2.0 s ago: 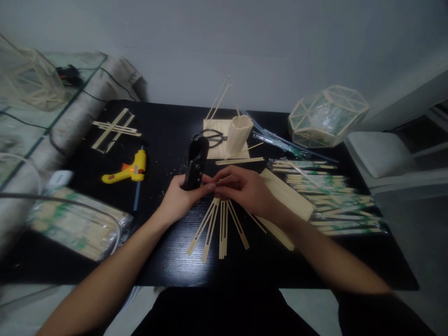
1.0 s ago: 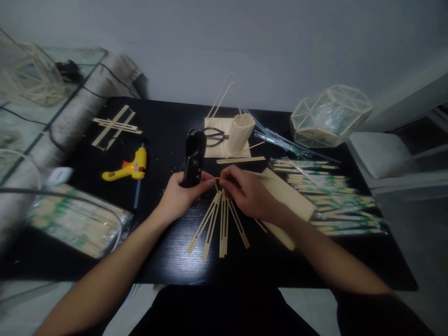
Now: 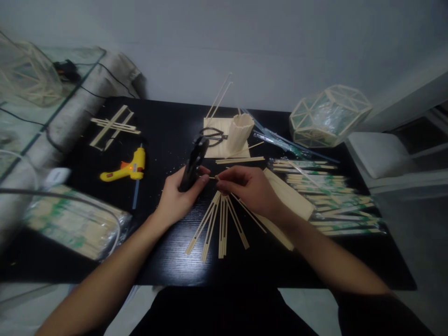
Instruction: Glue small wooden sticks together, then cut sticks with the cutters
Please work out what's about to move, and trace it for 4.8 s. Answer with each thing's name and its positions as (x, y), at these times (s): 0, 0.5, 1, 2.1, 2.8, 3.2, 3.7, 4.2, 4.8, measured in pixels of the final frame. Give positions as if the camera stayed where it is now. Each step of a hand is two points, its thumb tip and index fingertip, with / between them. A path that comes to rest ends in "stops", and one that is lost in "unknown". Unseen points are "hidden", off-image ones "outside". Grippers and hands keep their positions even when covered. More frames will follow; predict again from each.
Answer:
black cutters: (194, 164) (210, 175) stops
left hand: (208, 176)/(207, 175) (199, 185)/(205, 171) (199, 185)/(204, 172) (197, 186)/(198, 186) (197, 187)/(198, 186) (195, 187)/(195, 186) (196, 186)/(197, 185) (197, 186)/(199, 178) (198, 185)/(201, 172)
right hand: (214, 185)/(216, 181) (222, 173)/(225, 173) (222, 173)/(225, 174) (220, 173)/(227, 176) (222, 172)/(228, 176) (222, 173)/(226, 175) (223, 172)/(227, 177) (221, 173)/(225, 177) (221, 173)/(227, 180)

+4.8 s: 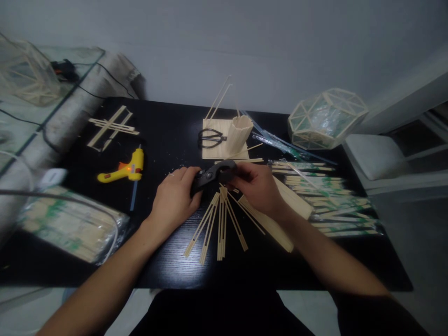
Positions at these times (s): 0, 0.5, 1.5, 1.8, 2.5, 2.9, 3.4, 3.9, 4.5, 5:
left hand: (197, 186)/(200, 173) (197, 185)/(199, 171) (197, 186)/(199, 178) (197, 185)/(199, 175) (197, 186)/(199, 176) (196, 186)/(198, 180) (196, 186)/(199, 178) (196, 187)/(197, 182) (196, 186)/(198, 180) (196, 187)/(197, 184)

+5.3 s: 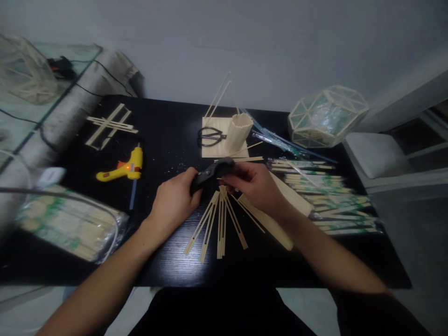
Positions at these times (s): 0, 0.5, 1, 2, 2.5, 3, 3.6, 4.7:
black cutters: (208, 174) (194, 162) (190, 161) (196, 167) (206, 174) stops
left hand: (198, 185)/(196, 184) (209, 176)/(206, 182) (209, 179)/(208, 186) (205, 175)/(204, 180) (198, 186)/(202, 172) (198, 187)/(200, 178) (196, 187)/(196, 187) (199, 186)/(197, 186)

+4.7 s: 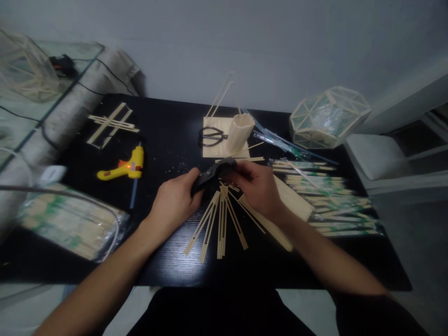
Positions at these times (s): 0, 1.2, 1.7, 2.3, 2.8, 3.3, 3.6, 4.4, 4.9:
black cutters: (209, 175) (210, 174) (210, 175) (209, 175) (201, 168) (202, 168) (203, 169) (198, 165) (204, 170)
short wooden stick: hidden hidden hidden hidden (233, 173) (235, 174) (236, 171) (215, 185) hidden
left hand: (199, 186)/(198, 186) (201, 186)/(204, 176) (201, 187)/(200, 187) (201, 187)/(200, 186) (203, 176)/(196, 185) (203, 178)/(197, 184) (203, 178)/(197, 185) (215, 182)/(211, 185) (204, 182)/(198, 189)
right hand: (223, 172)/(222, 173) (221, 172)/(221, 174) (222, 172)/(221, 173) (221, 173)/(221, 173) (235, 162)/(232, 156) (236, 174)/(235, 160) (236, 178)/(233, 168) (214, 197)/(212, 178) (237, 184)/(234, 184)

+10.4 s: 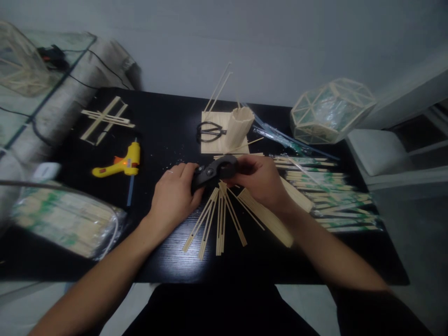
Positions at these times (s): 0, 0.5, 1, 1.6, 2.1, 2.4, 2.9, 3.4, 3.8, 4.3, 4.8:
black cutters: (211, 172) (210, 172) (211, 172) (205, 166) (188, 156) (190, 156) (195, 159) (194, 158) (187, 155) (187, 155) (204, 172)
short wooden stick: hidden hidden hidden (222, 171) (216, 171) (212, 175) (213, 175) (213, 176) (209, 171) (210, 171) hidden
slotted pair of long wooden sticks: (235, 217) (235, 217) (235, 217) (235, 217) (235, 217) (235, 217) (235, 217) (235, 217) (235, 218) (231, 210) (212, 187)
left hand: (199, 182)/(199, 172) (197, 182)/(197, 177) (199, 181)/(198, 169) (201, 177)/(197, 179) (209, 174)/(205, 177) (212, 177)/(208, 178) (214, 179)/(211, 180) (211, 176)/(205, 181) (206, 171)/(199, 174) (206, 171)/(199, 175) (203, 182)/(201, 186)
right hand: (218, 177)/(227, 172) (218, 178)/(227, 173) (219, 176)/(227, 172) (219, 179)/(222, 168) (214, 181)/(216, 171) (213, 181)/(213, 173) (210, 186)/(216, 181) (214, 182)/(220, 178) (220, 190)/(221, 186) (221, 178)/(222, 168) (232, 160)/(241, 154)

